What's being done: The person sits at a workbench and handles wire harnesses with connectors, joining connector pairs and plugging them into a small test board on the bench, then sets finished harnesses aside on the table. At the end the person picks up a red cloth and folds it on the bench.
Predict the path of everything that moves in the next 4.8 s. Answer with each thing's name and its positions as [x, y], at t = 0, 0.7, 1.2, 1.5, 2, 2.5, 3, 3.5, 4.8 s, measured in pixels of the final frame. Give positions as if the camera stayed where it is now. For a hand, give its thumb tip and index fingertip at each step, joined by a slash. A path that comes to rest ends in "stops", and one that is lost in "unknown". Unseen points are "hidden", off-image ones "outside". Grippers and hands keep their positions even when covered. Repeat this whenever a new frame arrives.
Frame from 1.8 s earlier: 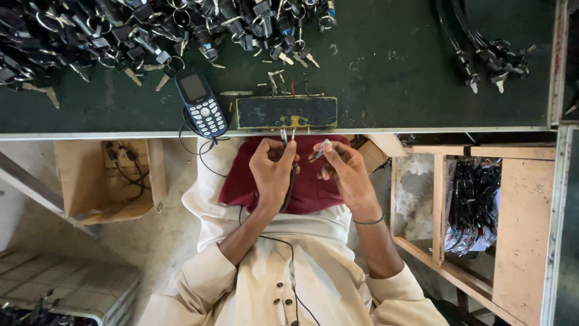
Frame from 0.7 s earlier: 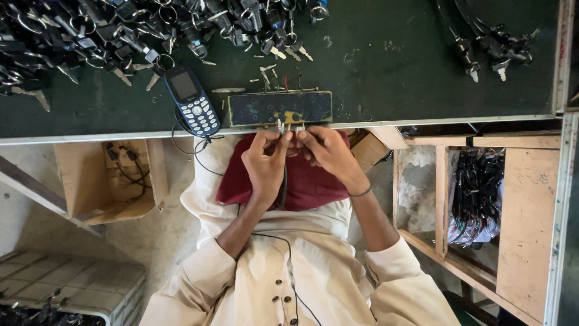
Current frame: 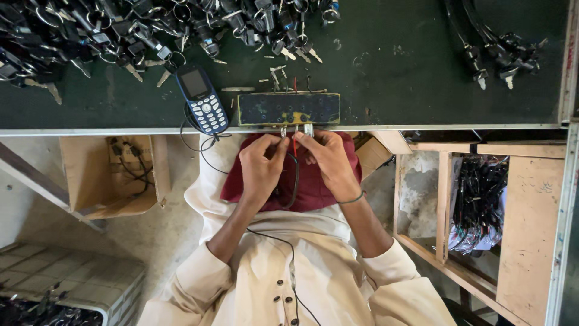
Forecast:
black ignition switch harness with keys: [295, 186] [293, 186] [288, 183] [291, 184] [291, 185] [290, 184] [289, 175] [291, 180] [291, 163]
left hand: [286, 140]/[282, 144] [288, 137]/[285, 141] [272, 131]/[270, 134] [277, 140]/[278, 141] [275, 142]/[274, 144] [274, 133]/[272, 139] [277, 133]/[276, 139] [274, 159]/[274, 148] [323, 184]/[322, 161]
right hand: [301, 135]/[297, 139] [299, 134]/[295, 139] [288, 141]/[286, 144] [290, 138]/[287, 141] [289, 135]/[289, 145] [288, 137]/[286, 143] [286, 189]/[264, 182] [309, 186]/[313, 166] [359, 153]/[345, 137]

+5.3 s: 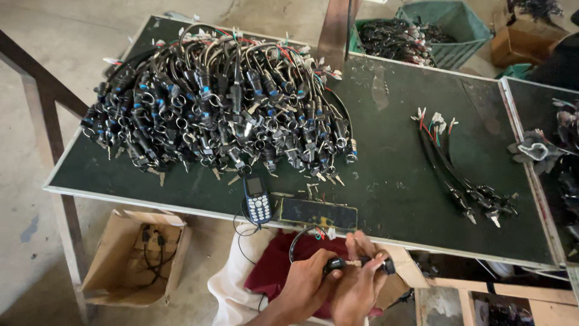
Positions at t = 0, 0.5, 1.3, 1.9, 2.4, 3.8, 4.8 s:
black ignition switch harness with keys: [317, 259] [315, 251] [229, 71] hidden hidden hidden hidden
black ignition switch harness with keys: [443, 181] [443, 181] [443, 181] [443, 181] [447, 168] [324, 249] [315, 259]
left hand: [338, 273]/[334, 259] [342, 270]/[341, 243] [251, 112]/[256, 78] [268, 186]/[277, 161] [254, 118]/[235, 78] [329, 251]/[333, 250] [313, 250]/[316, 256]
right hand: [378, 262]/[375, 254] [358, 251]/[349, 242] [426, 251]/[416, 238] [454, 173]/[474, 163] [453, 165]/[460, 167] [341, 262]/[329, 252] [346, 257]/[338, 254]

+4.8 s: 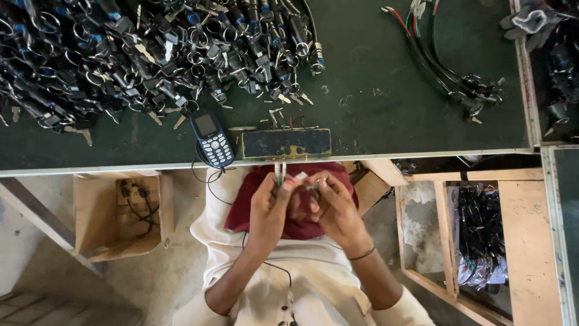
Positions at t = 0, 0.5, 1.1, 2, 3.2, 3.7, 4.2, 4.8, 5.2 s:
black ignition switch harness with keys: [289, 195] [298, 203] [300, 206] [292, 208] [287, 208] [291, 207] [286, 209] [287, 207] [291, 203]
left hand: [289, 182]/[293, 186] [302, 196]/[305, 200] [301, 198]/[304, 206] [295, 172]/[296, 185] [280, 167]/[280, 173] [287, 171]/[287, 178] [277, 170]/[275, 178] [278, 165]/[277, 175] [282, 158]/[279, 170]
right hand: [325, 181]/[316, 179] [307, 184]/[304, 189] [303, 191]/[299, 195] [321, 171]/[315, 183] [297, 166]/[294, 172] [298, 165]/[297, 171] [297, 165]/[298, 174] [301, 164]/[298, 170] [301, 185]/[298, 191]

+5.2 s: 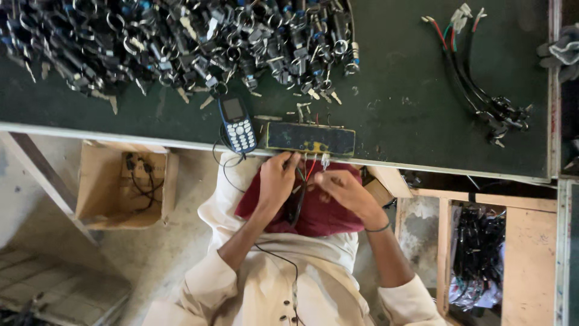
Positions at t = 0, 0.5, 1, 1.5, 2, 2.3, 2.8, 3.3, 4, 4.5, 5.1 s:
black ignition switch harness with keys: [300, 199] [301, 198] [297, 184] [309, 203] [302, 198] [297, 191] [304, 185] [303, 186] [347, 246] outside hidden
black ignition switch harness with keys: [461, 91] [461, 91] [461, 91] [461, 91] [461, 91] [461, 91] [461, 91] [461, 91] [461, 91] [461, 91] [539, 95]
left hand: [298, 154]/[293, 165] [314, 182]/[319, 191] [304, 157]/[313, 165] [324, 197]/[314, 183] [337, 218]/[323, 211] [331, 208]/[328, 189] [327, 201]/[323, 181] [323, 197]/[321, 179] [360, 258]/[363, 231] outside [298, 206]/[311, 191]
right hand: [313, 183]/[309, 189] [327, 181]/[320, 184] [302, 197]/[286, 186] [346, 222]/[346, 222] [347, 219]/[348, 207] [434, 171]/[452, 158] [353, 170]/[365, 166] [338, 180]/[352, 179] [434, 195]/[428, 170] [432, 167]/[433, 148] [564, 63]/[550, 67]

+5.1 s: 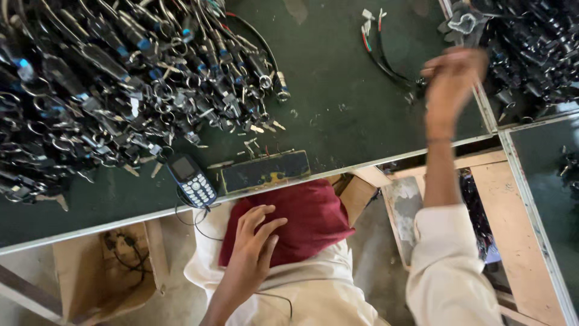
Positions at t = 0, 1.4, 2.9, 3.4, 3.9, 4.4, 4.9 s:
black ignition switch harness with keys: [448, 71] [277, 213] [287, 229] [290, 229] [289, 231] [289, 234] [285, 237]
left hand: [277, 237]/[284, 218] [284, 210]/[290, 206] [286, 217]/[291, 214] [293, 220]/[294, 215] [290, 219]/[291, 217] [286, 221]/[286, 216] [284, 212]/[284, 219]
right hand: [457, 39]/[448, 45] [311, 203]/[299, 195] [306, 203]/[307, 203] [300, 205]/[288, 202] [292, 206]/[289, 209] [292, 210]/[290, 217] [297, 206]/[291, 200]

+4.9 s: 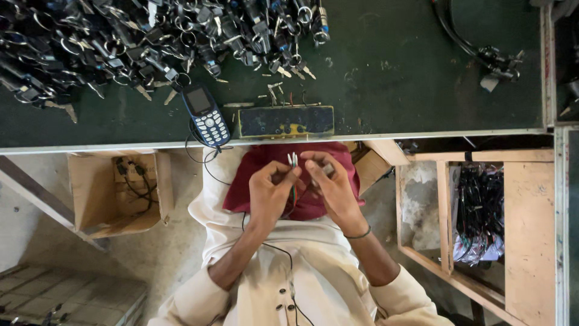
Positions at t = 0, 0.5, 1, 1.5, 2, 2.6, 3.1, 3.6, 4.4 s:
left hand: [296, 169]/[295, 176] [295, 152]/[294, 160] [297, 151]/[292, 161] [300, 151]/[296, 152] [290, 152]/[289, 144] [281, 151]/[279, 151] [283, 151]/[282, 158] [288, 144]/[284, 154] [279, 150]/[278, 152]
right hand: [311, 166]/[305, 159] [323, 164]/[318, 151] [328, 157]/[317, 166] [325, 157]/[312, 169] [304, 146]/[298, 163] [295, 146]/[290, 148] stops

